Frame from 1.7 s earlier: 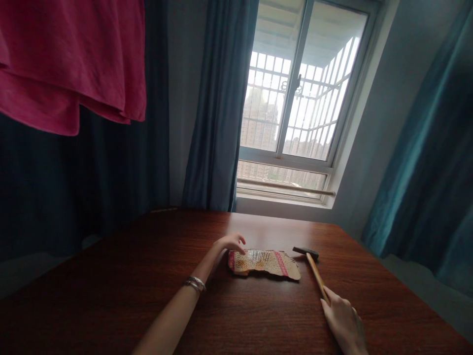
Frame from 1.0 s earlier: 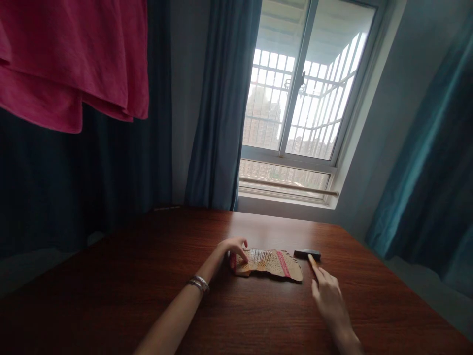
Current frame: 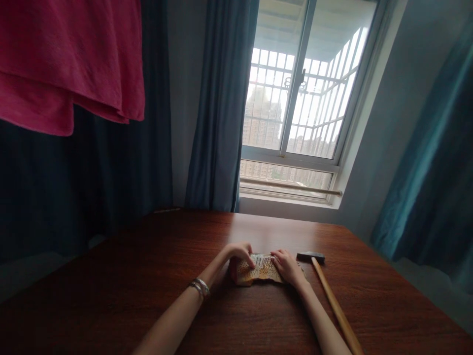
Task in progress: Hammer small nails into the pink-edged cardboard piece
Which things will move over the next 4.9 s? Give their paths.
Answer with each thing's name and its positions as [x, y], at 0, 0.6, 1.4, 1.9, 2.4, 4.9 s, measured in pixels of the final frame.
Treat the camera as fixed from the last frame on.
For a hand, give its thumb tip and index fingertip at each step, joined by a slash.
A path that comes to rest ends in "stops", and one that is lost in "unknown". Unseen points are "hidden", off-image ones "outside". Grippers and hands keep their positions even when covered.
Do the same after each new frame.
pink-edged cardboard piece: [265, 269] [263, 271] [264, 274] [264, 275] [264, 275] [392, 302]
right hand: [274, 259]/[270, 254] [276, 258]/[270, 256] [274, 261]/[269, 260] [274, 263]/[271, 259] [274, 263]/[272, 259] [403, 306]/[404, 301]

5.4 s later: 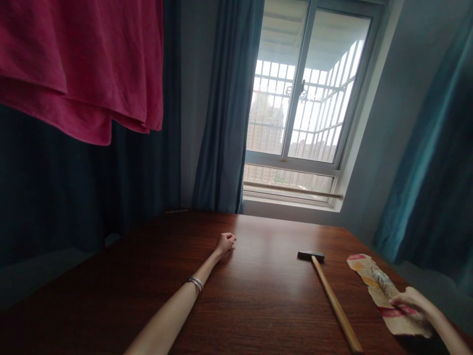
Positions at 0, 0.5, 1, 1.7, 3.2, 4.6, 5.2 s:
pink-edged cardboard piece: [385, 293] [382, 290] [298, 234] [216, 256] [216, 239] stops
wooden-handled hammer: [331, 298] [331, 298] [331, 298] [331, 298] [314, 278] [170, 290] [175, 298]
left hand: [238, 237]/[237, 241] [226, 242]/[226, 246] [226, 260]/[224, 263] [194, 267]/[203, 240] [178, 234]/[178, 233] [193, 234]/[194, 227] [210, 233]/[213, 234]

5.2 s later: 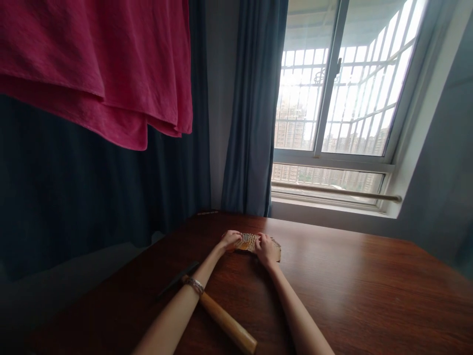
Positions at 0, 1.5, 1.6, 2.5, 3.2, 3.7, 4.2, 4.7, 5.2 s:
right hand: [258, 239]/[257, 235] [254, 240]/[254, 242] [253, 249]/[253, 249] [258, 239]/[257, 229] [254, 243]/[251, 244] [255, 242]/[253, 247] unknown

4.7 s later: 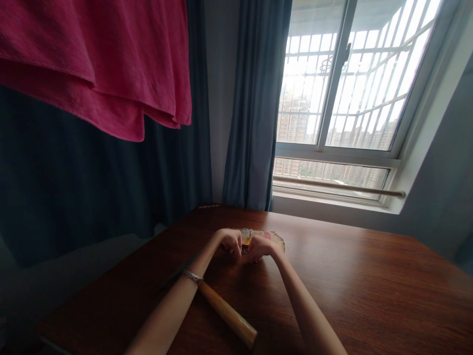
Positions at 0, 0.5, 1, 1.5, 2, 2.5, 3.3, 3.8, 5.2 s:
left hand: [241, 257]/[238, 255] [241, 263]/[237, 257] [243, 242]/[241, 239] [250, 238]/[251, 237] [248, 239]/[251, 240] [246, 243]/[245, 237] [244, 243]/[245, 238] [245, 243]/[245, 238] [247, 235]/[252, 229]
right hand: [249, 261]/[251, 259] [246, 262]/[248, 260] [257, 232]/[256, 229] [253, 239]/[249, 238] [252, 237]/[251, 240] [253, 235]/[251, 241] [239, 262]/[244, 260] [262, 239]/[264, 235] [262, 245]/[265, 233]

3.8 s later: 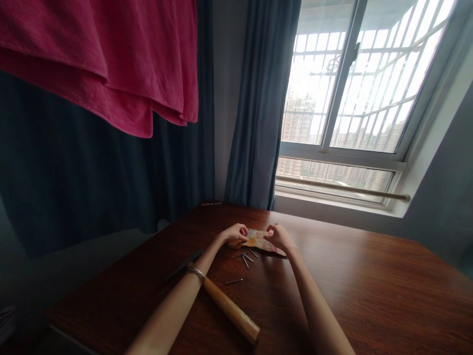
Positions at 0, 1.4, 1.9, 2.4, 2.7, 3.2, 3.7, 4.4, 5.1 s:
pink-edged cardboard piece: [257, 242] [259, 239] [260, 239] [260, 239] [263, 242] [305, 265] [318, 278] [323, 284] [321, 282]
left hand: [248, 241]/[247, 236] [250, 233]/[254, 228] unknown
right hand: [265, 237]/[267, 233] [265, 243]/[268, 232] [263, 243]/[267, 233] [265, 242]/[268, 233] [267, 243]/[272, 230] [310, 250]/[309, 254] [326, 262]/[325, 265] [332, 267]/[328, 268] [332, 268]/[331, 263]

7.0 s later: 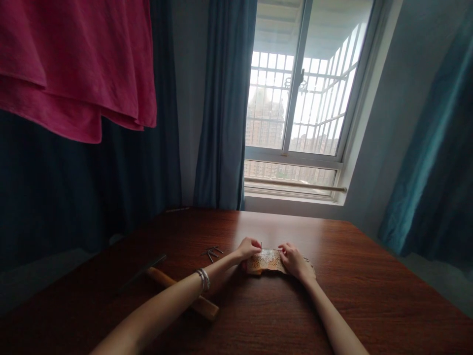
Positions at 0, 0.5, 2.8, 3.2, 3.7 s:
wooden-handled hammer: [176, 288] [176, 288] [300, 276] [288, 272] [284, 270]
right hand: [282, 251]/[278, 248] [282, 249]/[278, 244] [318, 309]/[305, 322] [293, 295]/[292, 279] [290, 286]/[291, 270]

